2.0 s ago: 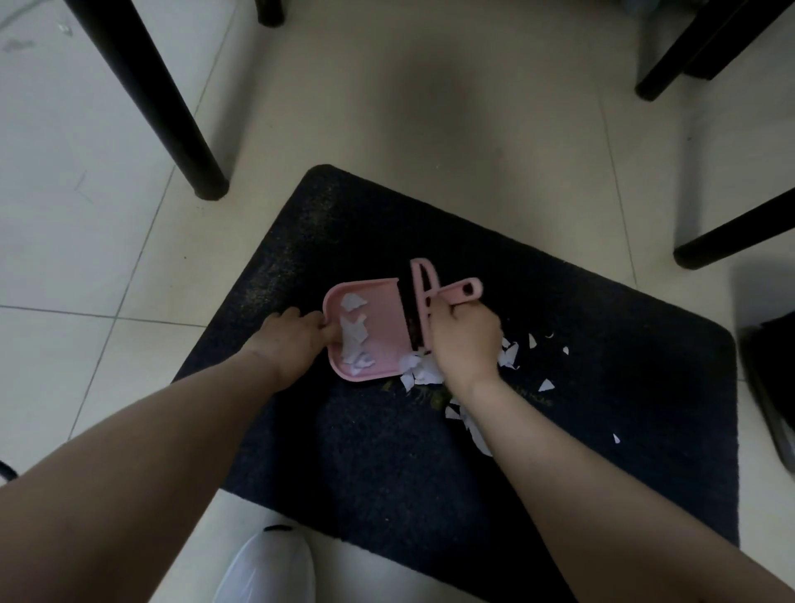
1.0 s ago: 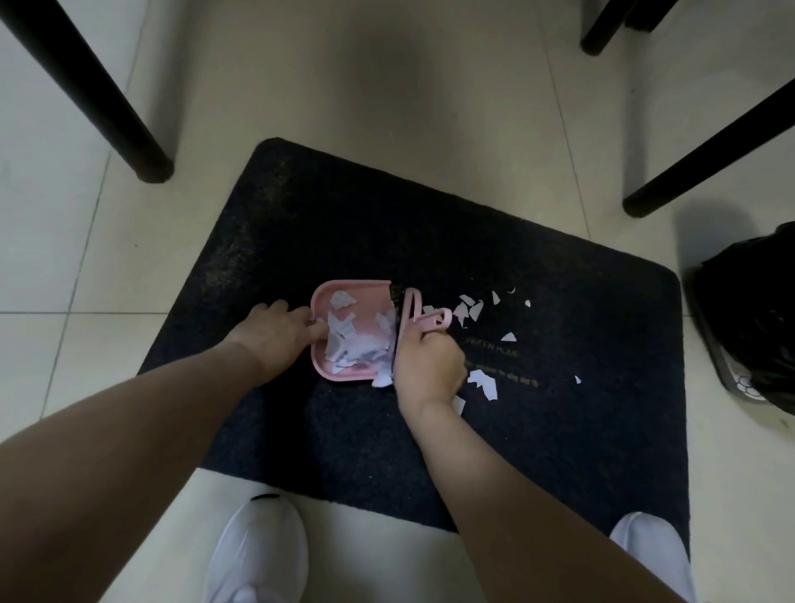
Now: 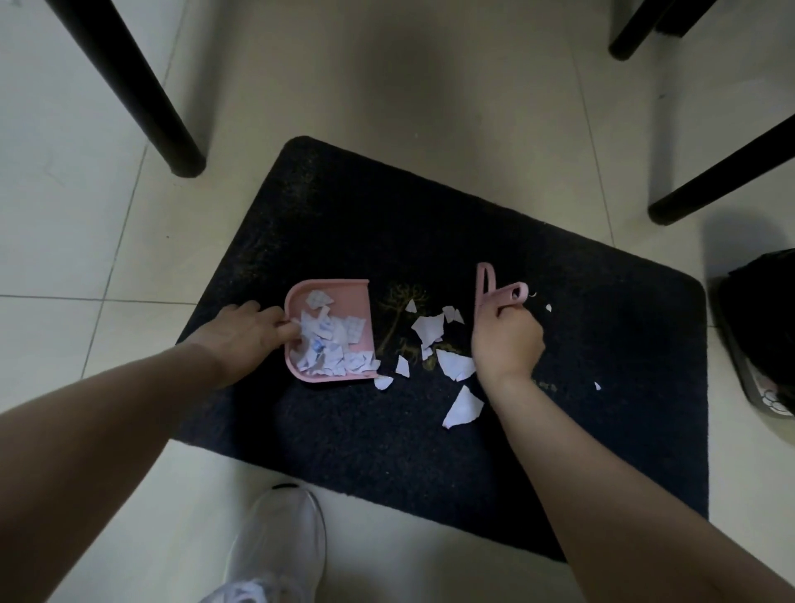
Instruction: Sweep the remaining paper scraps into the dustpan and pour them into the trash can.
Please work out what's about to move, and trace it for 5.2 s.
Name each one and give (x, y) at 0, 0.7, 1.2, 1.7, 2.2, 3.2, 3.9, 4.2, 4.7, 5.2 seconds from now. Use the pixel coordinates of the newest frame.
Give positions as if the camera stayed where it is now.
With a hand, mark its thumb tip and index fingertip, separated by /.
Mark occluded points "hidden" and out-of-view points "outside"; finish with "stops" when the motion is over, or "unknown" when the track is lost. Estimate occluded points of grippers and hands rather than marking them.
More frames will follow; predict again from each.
pink dustpan: (330, 329) (334, 330) (313, 356) (327, 361) (329, 361) (331, 359) (405, 376) stops
pink hand brush: (489, 302) (436, 305) (486, 331) (392, 349) (404, 339) (416, 325) (569, 379) (495, 377) (526, 376) (537, 355)
white paper scraps: (333, 344) (335, 343) (311, 368) (330, 370) (331, 371) (334, 370) (404, 387) stops
left hand: (278, 342)/(305, 324) (280, 342)/(308, 324) (255, 359)/(289, 344) (271, 362)/(302, 352) (274, 364)/(302, 352) (277, 366)/(306, 352) (350, 371)/(379, 366) stops
right hand: (514, 287)/(482, 327) (451, 294)/(437, 336) (505, 319)/(477, 362) (410, 344)/(403, 386) (415, 330)/(403, 371) (429, 311)/(419, 354) (592, 371)/(558, 400) (507, 369)/(486, 401) (546, 366)/(517, 403) (551, 358)/(530, 376)

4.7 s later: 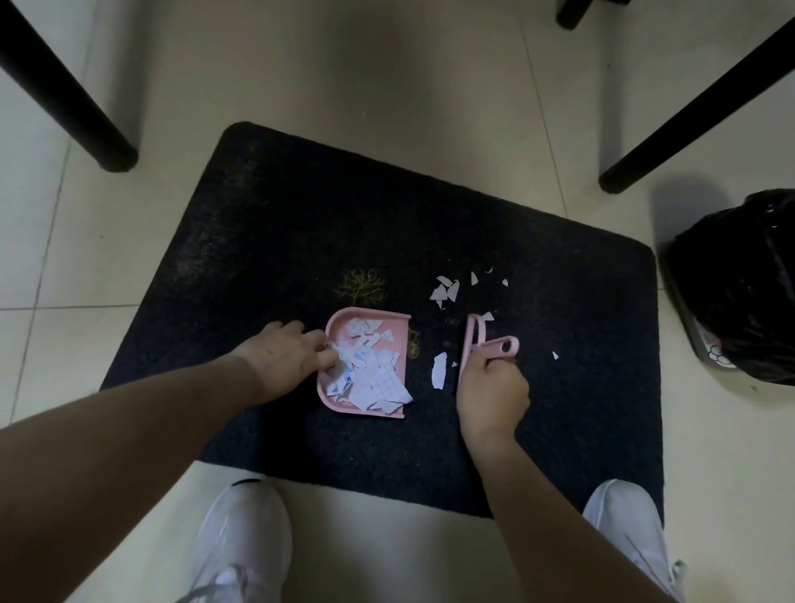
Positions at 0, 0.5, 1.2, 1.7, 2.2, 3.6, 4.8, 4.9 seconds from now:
pink dustpan: (364, 362) (366, 360) (342, 353) (342, 354) (352, 349) (356, 340) stops
pink hand brush: (478, 351) (487, 329) (446, 338) (443, 335) (451, 301) (429, 328) (425, 330) (442, 317)
white paper scraps: (366, 372) (369, 370) (346, 366) (345, 365) (352, 356) (358, 345) stops
left hand: (301, 364)/(337, 353) (306, 363)/(339, 352) (287, 358)/(318, 347) (281, 359)/(315, 346) (298, 355)/(327, 342) (303, 348)/(331, 335) stops
right hand: (497, 339)/(470, 378) (501, 331)/(480, 350) (451, 334)/(436, 358) (453, 332)/(435, 363) (461, 300)/(439, 313) (434, 332)/(419, 342) (432, 334)/(414, 344) (450, 323)/(435, 331)

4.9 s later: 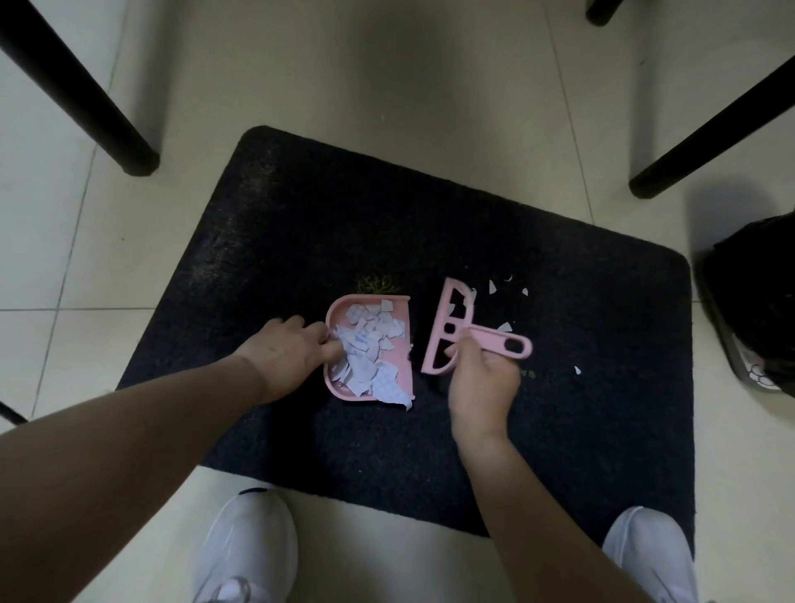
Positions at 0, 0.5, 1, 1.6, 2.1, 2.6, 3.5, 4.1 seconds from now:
pink dustpan: (368, 348) (401, 314) (401, 314) (401, 314) (394, 312) (394, 313) (449, 318) (449, 318)
pink hand brush: (457, 329) (557, 265) (491, 266) (458, 283) (477, 278) (486, 273) (524, 295) (521, 295)
white paper scraps: (369, 351) (400, 318) (400, 316) (403, 316) (394, 316) (395, 316) (448, 321) (449, 322)
left hand: (316, 358)/(343, 343) (348, 332)/(373, 313) (349, 331)/(375, 314) (353, 331)/(375, 313) (344, 330)/(368, 313) (342, 332)/(364, 313) (402, 334)/(419, 317) (403, 335)/(417, 317)
right hand: (465, 335)/(450, 344) (575, 257)/(549, 282) (504, 249)/(485, 279) (470, 273)/(460, 301) (484, 267)/(474, 298) (497, 265)/(483, 293) (538, 282)/(524, 309) (531, 289)/(533, 321)

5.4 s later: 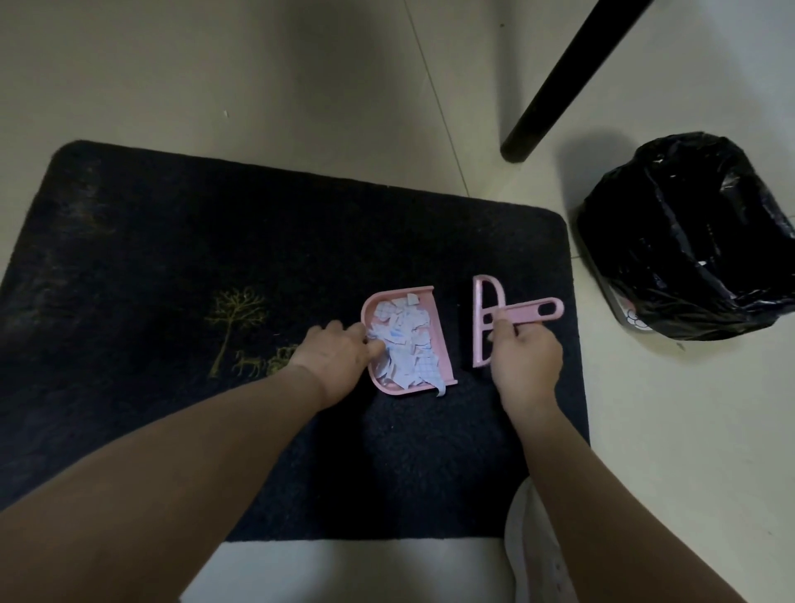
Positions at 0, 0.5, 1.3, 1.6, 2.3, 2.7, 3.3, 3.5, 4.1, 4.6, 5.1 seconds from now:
pink dustpan: (406, 341) (404, 340) (556, 168) (687, 160) (733, 182) (736, 185) outside outside (768, 166) outside (772, 163)
pink hand brush: (494, 318) (474, 313) (674, 110) outside outside outside outside outside outside outside outside
white paper scraps: (405, 344) (404, 344) (558, 173) (709, 161) (751, 178) (767, 188) (787, 261) stops
left hand: (352, 359)/(375, 343) (352, 361)/(377, 344) (468, 199)/(488, 182) (611, 180)/(619, 172) (696, 161)/(700, 156) (704, 157)/(697, 157) (758, 124)/(759, 112) (762, 143)/(771, 132) (725, 156)/(723, 150) (738, 148)/(746, 138) (710, 155)/(712, 149)
right hand: (503, 312)/(494, 348) (485, 309)/(484, 342) (703, 78)/(698, 111) outside outside outside outside outside outside outside outside

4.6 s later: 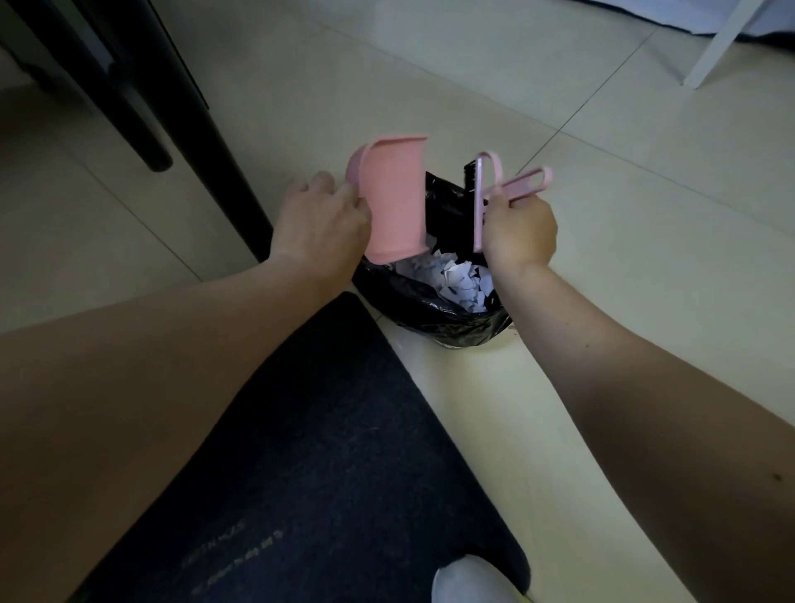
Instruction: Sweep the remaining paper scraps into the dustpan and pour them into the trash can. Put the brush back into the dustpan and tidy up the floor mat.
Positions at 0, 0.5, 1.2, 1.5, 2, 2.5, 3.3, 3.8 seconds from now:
pink dustpan: (391, 199) (379, 210) (279, 222) (233, 218) (241, 223) (258, 241) (273, 237) (254, 206)
pink hand brush: (489, 199) (451, 201) (261, 184) (234, 223) (226, 239) (228, 258) (273, 251) (262, 220)
left hand: (336, 226)/(345, 207) (328, 239)/(335, 227) (320, 264)/(276, 253) (283, 246)/(276, 237) (290, 289)/(305, 261) (290, 267)/(300, 262) (314, 273)/(326, 278) (342, 260)/(339, 262)
right hand: (498, 184)/(486, 216) (468, 191)/(458, 218) (317, 213)/(302, 183) (306, 242)/(288, 214) (312, 294)/(295, 256) (285, 284)/(283, 265) (311, 266)/(324, 283) (327, 270)/(330, 248)

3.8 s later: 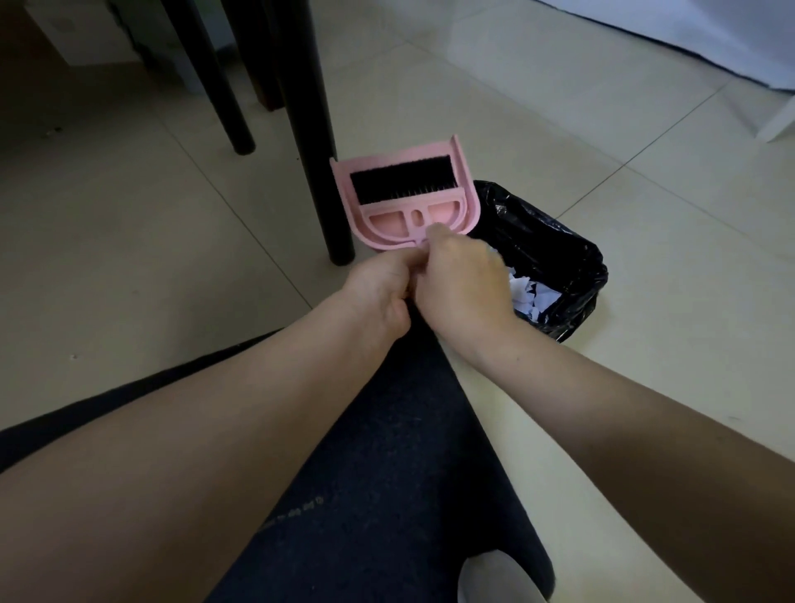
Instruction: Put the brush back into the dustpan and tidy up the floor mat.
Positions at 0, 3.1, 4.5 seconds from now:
pink dustpan: (405, 195) (552, 413) (552, 413)
pink hand brush: (411, 208) (557, 408) (557, 408)
black floor mat: (329, 485) (329, 485) (276, 463)
left hand: (437, 254)/(437, 256) outside outside
right hand: (427, 261)/(430, 242) outside/(307, 544) (229, 586)/(263, 492)

